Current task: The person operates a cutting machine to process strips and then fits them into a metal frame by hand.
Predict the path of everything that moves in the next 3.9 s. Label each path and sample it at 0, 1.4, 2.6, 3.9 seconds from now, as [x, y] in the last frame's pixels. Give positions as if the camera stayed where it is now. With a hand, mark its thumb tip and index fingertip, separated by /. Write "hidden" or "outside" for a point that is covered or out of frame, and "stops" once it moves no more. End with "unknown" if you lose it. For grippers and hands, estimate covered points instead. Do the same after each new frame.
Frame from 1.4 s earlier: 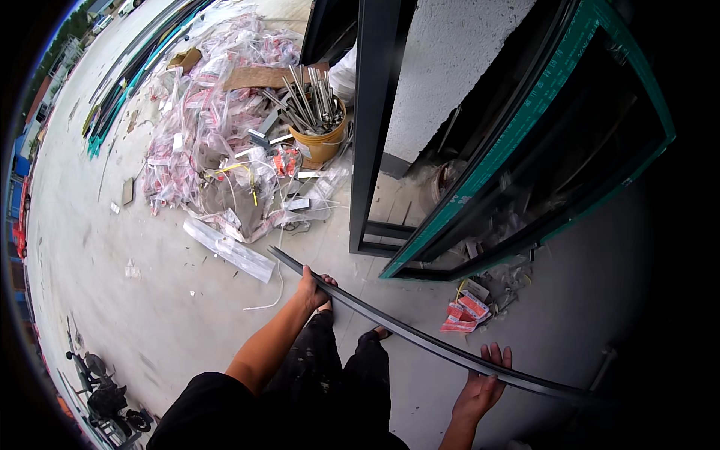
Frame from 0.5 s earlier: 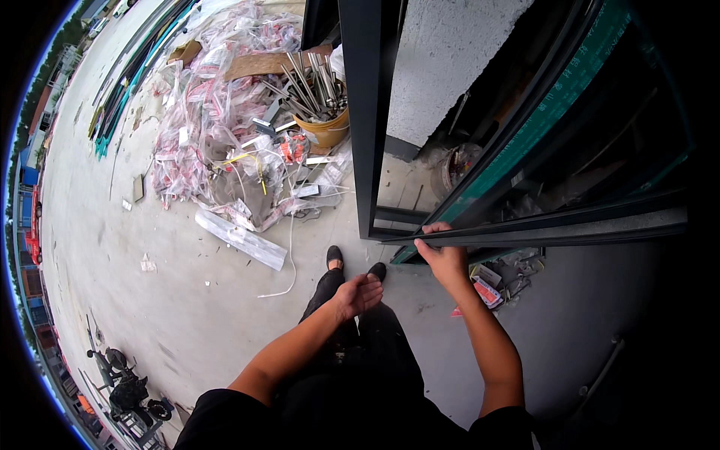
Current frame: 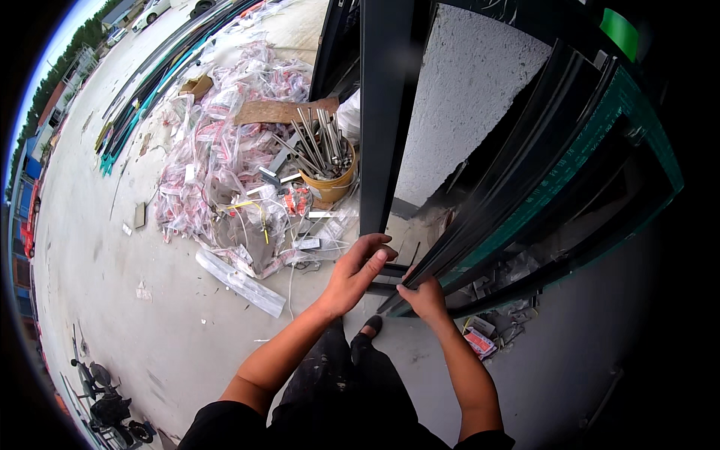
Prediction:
long black metal strip: [467, 219] [390, 176] [390, 178] [399, 186]
left hand: [382, 254]/[386, 239] [426, 96]/[338, 41] [419, 55]/[345, 28] [423, 43]/[360, 40]
right hand: [399, 287]/[409, 275] [377, 245]/[386, 228] [373, 238]/[381, 225] [384, 243]/[395, 233]

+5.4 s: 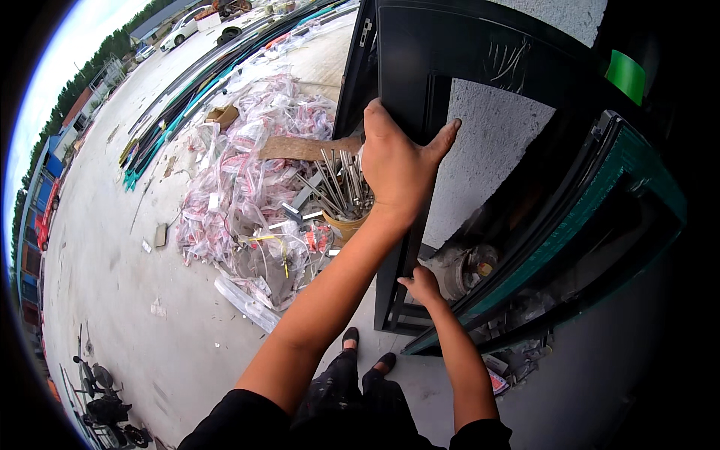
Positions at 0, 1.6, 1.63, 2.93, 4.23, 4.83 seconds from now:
long black metal strip: [415, 234] hidden hidden [412, 219] [403, 228] [398, 247]
left hand: [449, 125]/[383, 105] [453, 127]/[391, 99] [452, 127]/[390, 99] [442, 131]/[387, 115] [420, 170]/[367, 139] [410, 209]/[373, 187]
right hand: [398, 281]/[407, 266] [401, 281]/[413, 268] [402, 281]/[413, 269] [411, 204]/[417, 188] [396, 226]/[403, 213] [445, 229]/[455, 219]

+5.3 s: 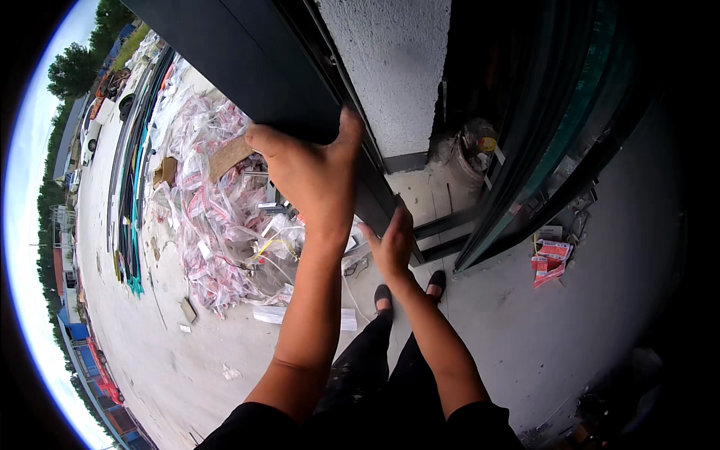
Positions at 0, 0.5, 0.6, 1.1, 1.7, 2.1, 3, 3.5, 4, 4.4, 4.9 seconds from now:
long black metal strip: [371, 180] [374, 194] [377, 192] [379, 195] [394, 221] [400, 227] [403, 232] [397, 232] [377, 222] [389, 227] [394, 229]
left hand: [348, 108]/[281, 119] [353, 213]/[382, 186] [357, 198]/[379, 186] [365, 187]/[388, 184] [384, 219]/[401, 215] [390, 227]/[405, 223] [388, 226]/[403, 220] [386, 224]/[403, 219] [379, 224]/[399, 217] [370, 218]/[394, 212] [370, 216]/[394, 211]
right hand: [358, 228]/[397, 200] [350, 223]/[386, 200] [348, 223]/[386, 200] [376, 228]/[406, 224] [388, 234]/[409, 231] [390, 236]/[410, 231] [434, 244]/[435, 241] [429, 278]/[420, 277] [411, 258]/[406, 253] stops

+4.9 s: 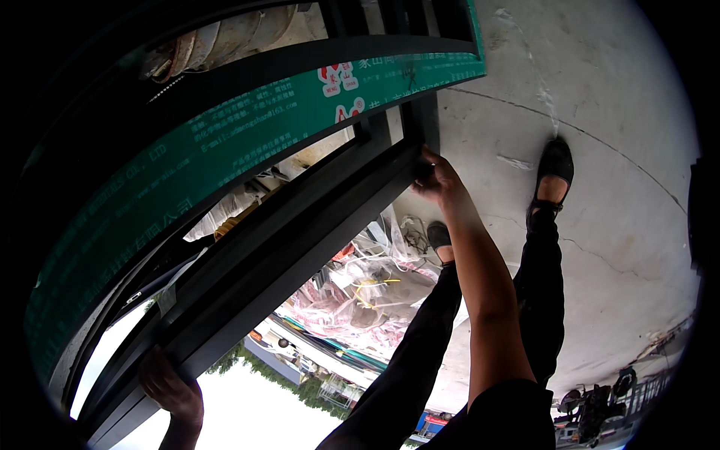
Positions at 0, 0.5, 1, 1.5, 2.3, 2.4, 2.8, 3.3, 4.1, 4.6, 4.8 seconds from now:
long black metal strip: [236, 287] [233, 292] [238, 285] [230, 289] [212, 298] [215, 297] [222, 313] hidden hidden hidden hidden
left hand: [179, 361]/[153, 350] [179, 365]/[154, 355] [182, 359]/[160, 344] [194, 342]/[178, 328] [211, 357]/[191, 341] [214, 356]/[195, 341] [237, 382]/[207, 361] outside unknown
right hand: [419, 146]/[411, 154] [415, 148]/[410, 158] [464, 207]/[470, 211] [479, 375]/[507, 355] [490, 349]/[503, 341] [492, 345]/[505, 339] [538, 379]/[563, 355] unknown

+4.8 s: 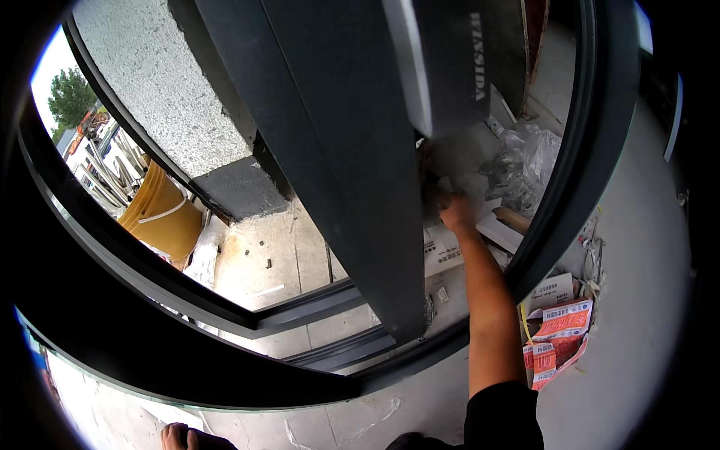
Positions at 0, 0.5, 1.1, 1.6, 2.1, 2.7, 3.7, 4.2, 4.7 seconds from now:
long black metal strip: hidden hidden [104, 265] [127, 279] [125, 279] [133, 294] hidden hidden hidden
wooden stick: hidden [449, 197] [485, 171] outside outside outside [315, 423] [311, 434] outside
left hand: [195, 433]/[188, 425] outside/[176, 449] [152, 362]/[120, 333] [150, 326]/[112, 313] [147, 330]/[109, 317] [141, 329]/[104, 316] [142, 326]/[105, 308] [144, 325]/[103, 311] [139, 325]/[104, 314]
right hand: [455, 205]/[462, 192] [444, 224]/[462, 212] [473, 201]/[494, 180] outside outside outside [294, 434]/[302, 428] [292, 434]/[300, 429] [300, 444]/[306, 437]

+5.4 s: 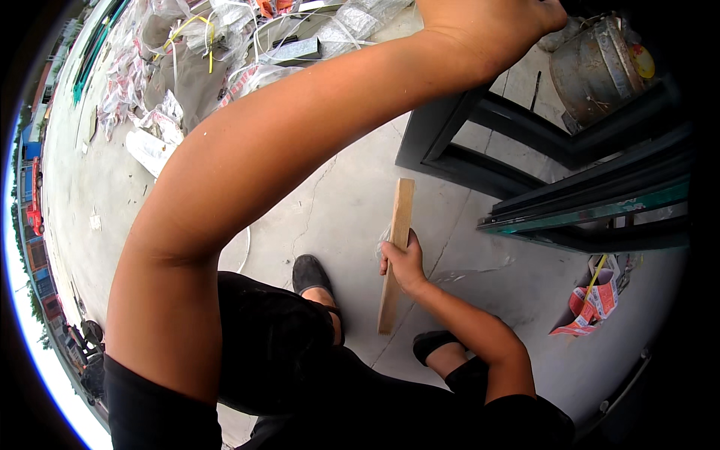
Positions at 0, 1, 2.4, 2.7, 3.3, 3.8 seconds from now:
wooden stick: [396, 256] [414, 267] stops
left hand: outside outside [536, 12]/outside [543, 6]/outside [531, 2]/outside [304, 315]/[321, 258]
right hand: [381, 250]/[390, 245] [447, 182]/[456, 163] [454, 114]/[468, 96] unknown

